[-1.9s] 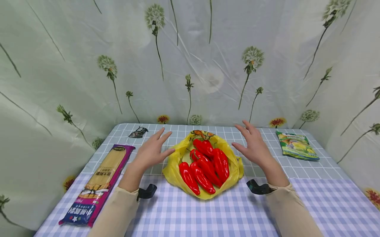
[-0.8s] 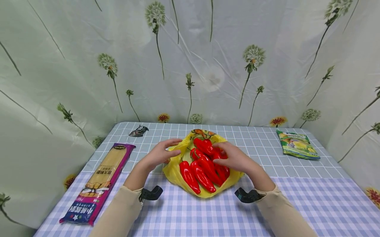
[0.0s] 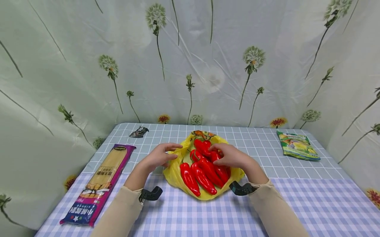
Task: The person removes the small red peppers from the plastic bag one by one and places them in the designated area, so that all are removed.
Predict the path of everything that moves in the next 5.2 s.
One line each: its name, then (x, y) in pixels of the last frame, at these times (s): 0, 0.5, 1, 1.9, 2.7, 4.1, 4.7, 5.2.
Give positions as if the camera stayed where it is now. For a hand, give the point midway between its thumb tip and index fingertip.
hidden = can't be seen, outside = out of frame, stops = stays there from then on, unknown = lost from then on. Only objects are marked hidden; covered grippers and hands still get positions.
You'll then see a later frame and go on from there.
small red pepper: (220, 165) (219, 162) (217, 155) (230, 141) (248, 135) (248, 148) stops
right hand: (210, 159) (211, 155) (210, 146) (228, 131) (253, 123) (246, 139) (244, 142) (243, 145)

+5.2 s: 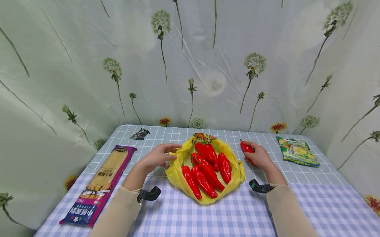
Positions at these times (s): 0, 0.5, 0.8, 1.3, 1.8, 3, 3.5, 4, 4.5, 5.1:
small red pepper: (211, 176) (211, 176) (211, 176) (211, 176) (211, 176) (211, 176) (210, 176) (210, 174) (213, 166) (217, 156)
right hand: (243, 149) (244, 148) (243, 145) (226, 144) (210, 155) (200, 171) (200, 171) (200, 167) (203, 158) (211, 147)

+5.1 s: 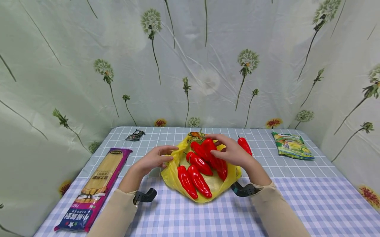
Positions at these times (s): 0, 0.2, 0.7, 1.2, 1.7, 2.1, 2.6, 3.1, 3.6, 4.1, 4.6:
small red pepper: (213, 154) (215, 151) (224, 141) (231, 137) (240, 136) (247, 137) (254, 139) (256, 145) (254, 149) stops
right hand: (206, 146) (209, 141) (220, 131) (229, 126) (238, 128) (246, 128) (254, 130) (256, 137) (254, 142) stops

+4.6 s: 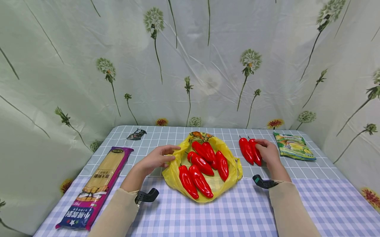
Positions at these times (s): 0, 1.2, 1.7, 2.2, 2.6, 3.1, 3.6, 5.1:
right hand: (256, 143) (232, 134) (215, 144) (204, 156) (198, 165) (196, 166) (195, 171) (193, 172)

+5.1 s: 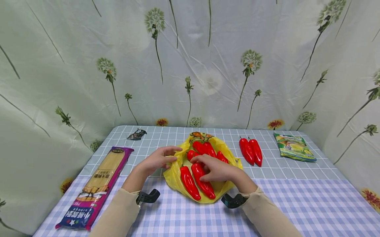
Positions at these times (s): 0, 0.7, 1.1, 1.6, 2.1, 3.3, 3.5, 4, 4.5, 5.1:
small red pepper: (202, 181) (208, 168) (212, 162) (219, 155) (229, 149) (250, 143) (253, 143) (259, 143) (265, 143) (266, 147)
right hand: (193, 173) (199, 158) (204, 154) (213, 147) (223, 140) (245, 134) (248, 133) (253, 132) (261, 130) (262, 136)

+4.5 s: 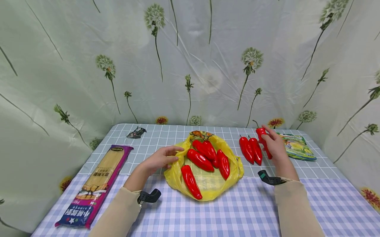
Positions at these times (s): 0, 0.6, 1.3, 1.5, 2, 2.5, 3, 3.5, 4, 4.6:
small red pepper: (246, 150) (246, 150) (246, 150) (246, 150) (246, 150) (242, 149) (236, 149) stops
small red pepper: (256, 151) (256, 151) (256, 151) (256, 151) (256, 151) (251, 150) (244, 149) stops
small red pepper: (265, 142) (266, 146) (265, 149) (265, 150) (264, 150) (259, 149) (253, 148) stops
right hand: (262, 129) (263, 135) (262, 140) (262, 140) (260, 141) (254, 141) (247, 142) (249, 139) (243, 134) (228, 133)

